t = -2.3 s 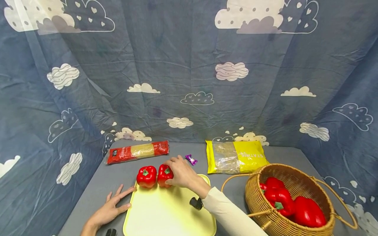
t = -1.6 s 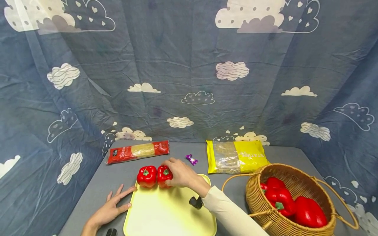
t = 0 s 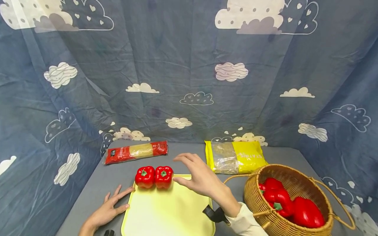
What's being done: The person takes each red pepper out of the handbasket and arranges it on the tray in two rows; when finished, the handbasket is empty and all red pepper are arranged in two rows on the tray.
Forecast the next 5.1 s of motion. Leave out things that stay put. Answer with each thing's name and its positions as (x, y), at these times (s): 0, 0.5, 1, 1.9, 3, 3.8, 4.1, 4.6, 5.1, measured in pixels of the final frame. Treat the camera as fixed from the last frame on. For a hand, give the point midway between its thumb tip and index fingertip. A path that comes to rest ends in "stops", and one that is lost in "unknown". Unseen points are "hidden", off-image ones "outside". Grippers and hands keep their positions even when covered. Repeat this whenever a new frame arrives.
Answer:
red bell pepper: (279, 201) (279, 201) (279, 201) (279, 201) (278, 201) (279, 199) (280, 197) (281, 193) (278, 187)
right hand: (179, 169) (208, 171) (243, 170) (277, 185) (278, 192) (277, 189) (277, 184) (277, 183) (272, 179)

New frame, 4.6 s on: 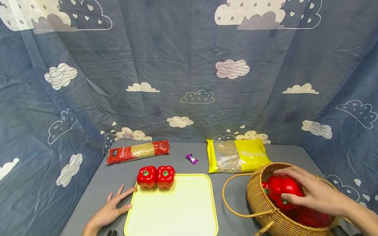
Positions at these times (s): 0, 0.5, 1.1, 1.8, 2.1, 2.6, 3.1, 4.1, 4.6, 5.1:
red bell pepper: (285, 192) (281, 187) (278, 185) (272, 183) (265, 181) (251, 180) (238, 179) (203, 186) (192, 180) (188, 177)
right hand: (281, 182) (276, 178) (272, 177) (267, 180) (262, 181) (251, 181) (235, 181) (203, 186) (189, 178) (187, 174)

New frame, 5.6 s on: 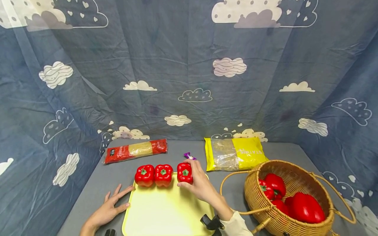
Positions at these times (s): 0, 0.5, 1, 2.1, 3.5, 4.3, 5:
right hand: (186, 172) (184, 171) (183, 171) (185, 171) (185, 170) (189, 171) (226, 178)

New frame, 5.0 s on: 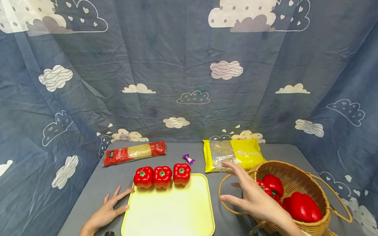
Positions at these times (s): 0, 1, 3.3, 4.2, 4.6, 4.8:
red bell pepper: (304, 207) (304, 207) (297, 204) (291, 187) (287, 180) (282, 177)
right hand: (224, 178) (287, 187) (295, 201) (285, 184) (279, 178) (276, 176)

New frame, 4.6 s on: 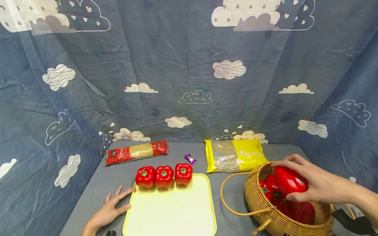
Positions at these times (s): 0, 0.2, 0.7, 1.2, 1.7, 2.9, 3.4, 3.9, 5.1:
red bell pepper: (291, 181) (285, 178) (270, 177) (257, 175) (243, 171) (222, 163) (213, 165) (205, 168) (201, 173)
right hand: (282, 179) (279, 178) (266, 179) (253, 178) (244, 175) (219, 164) (210, 166) (203, 170) (200, 172)

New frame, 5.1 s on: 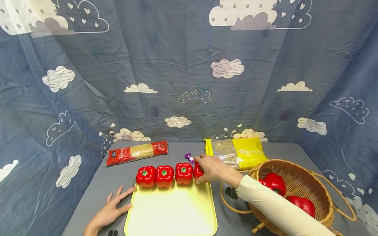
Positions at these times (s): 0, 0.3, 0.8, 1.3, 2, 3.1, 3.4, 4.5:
right hand: (200, 171) (200, 171) (200, 171) (202, 170) (217, 166) (261, 175) (270, 179) (267, 184)

